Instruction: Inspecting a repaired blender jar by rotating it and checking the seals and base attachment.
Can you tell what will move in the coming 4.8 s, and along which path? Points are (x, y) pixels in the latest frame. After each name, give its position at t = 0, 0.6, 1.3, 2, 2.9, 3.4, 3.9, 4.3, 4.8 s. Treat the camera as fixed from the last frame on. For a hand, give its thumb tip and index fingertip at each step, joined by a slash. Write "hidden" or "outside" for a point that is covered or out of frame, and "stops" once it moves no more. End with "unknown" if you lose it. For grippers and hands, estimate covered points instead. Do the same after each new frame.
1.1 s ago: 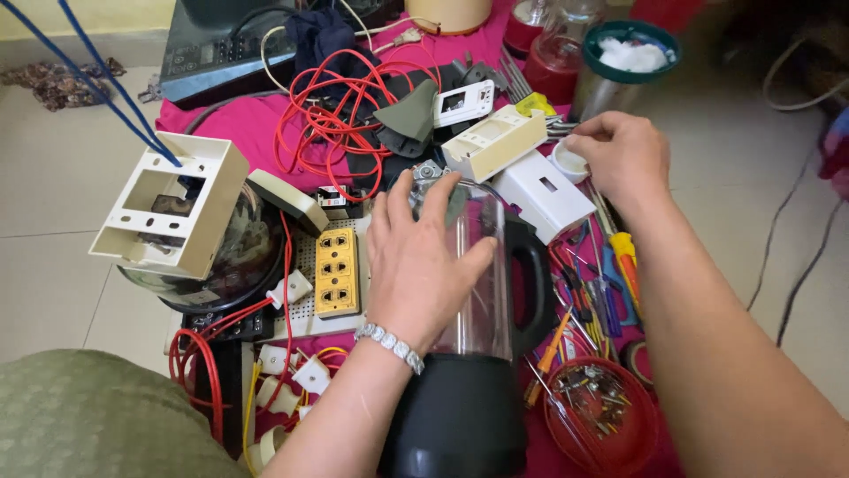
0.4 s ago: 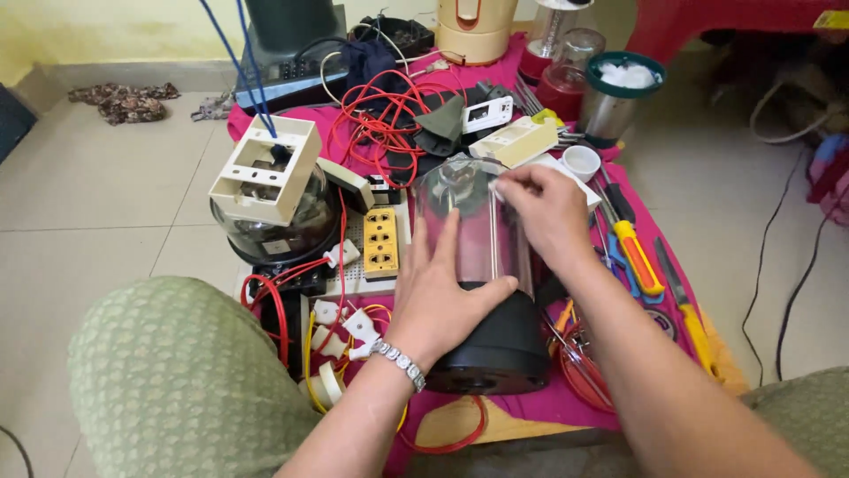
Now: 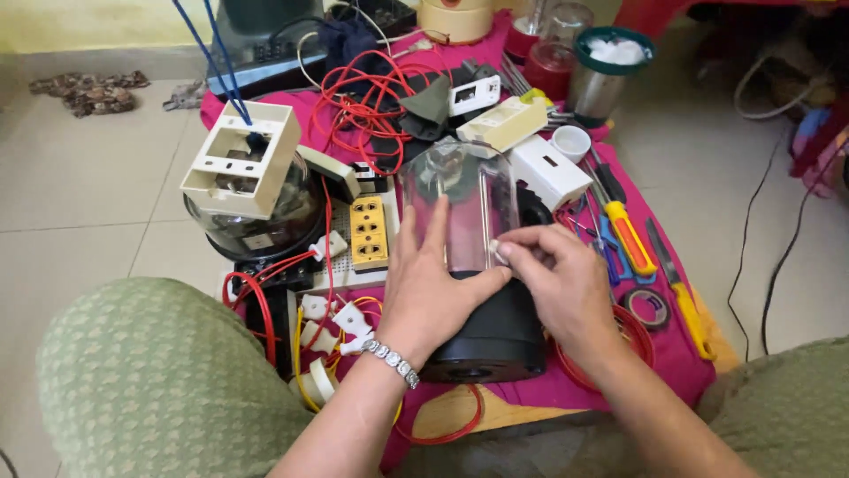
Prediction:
small white cotton wad: (496, 248) (505, 244) (492, 251) (485, 239) (462, 148) (457, 208) (434, 242) (433, 171) (437, 141)
left hand: (505, 274)/(440, 197) (504, 268)/(442, 194) (507, 275)/(441, 195) (493, 269)/(438, 196) (477, 259)/(407, 204) (483, 267)/(409, 205) (471, 263)/(396, 208) (478, 260)/(400, 212) (476, 258)/(399, 214)
right hand: (504, 253)/(499, 240) (512, 249)/(510, 239) (500, 259)/(500, 245) (495, 244)/(493, 230) (467, 148)/(469, 139) (468, 204)/(470, 198) (445, 241)/(445, 234) (435, 165)/(441, 163) (441, 137)/(444, 135)

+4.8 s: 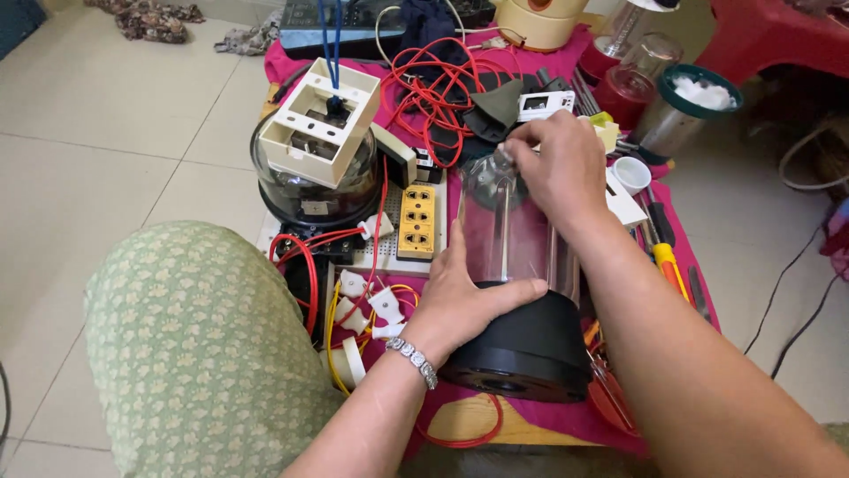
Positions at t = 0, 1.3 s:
small white cotton wad: (504, 150) (544, 159)
right hand: (509, 147)/(512, 145) (548, 156)/(553, 156)

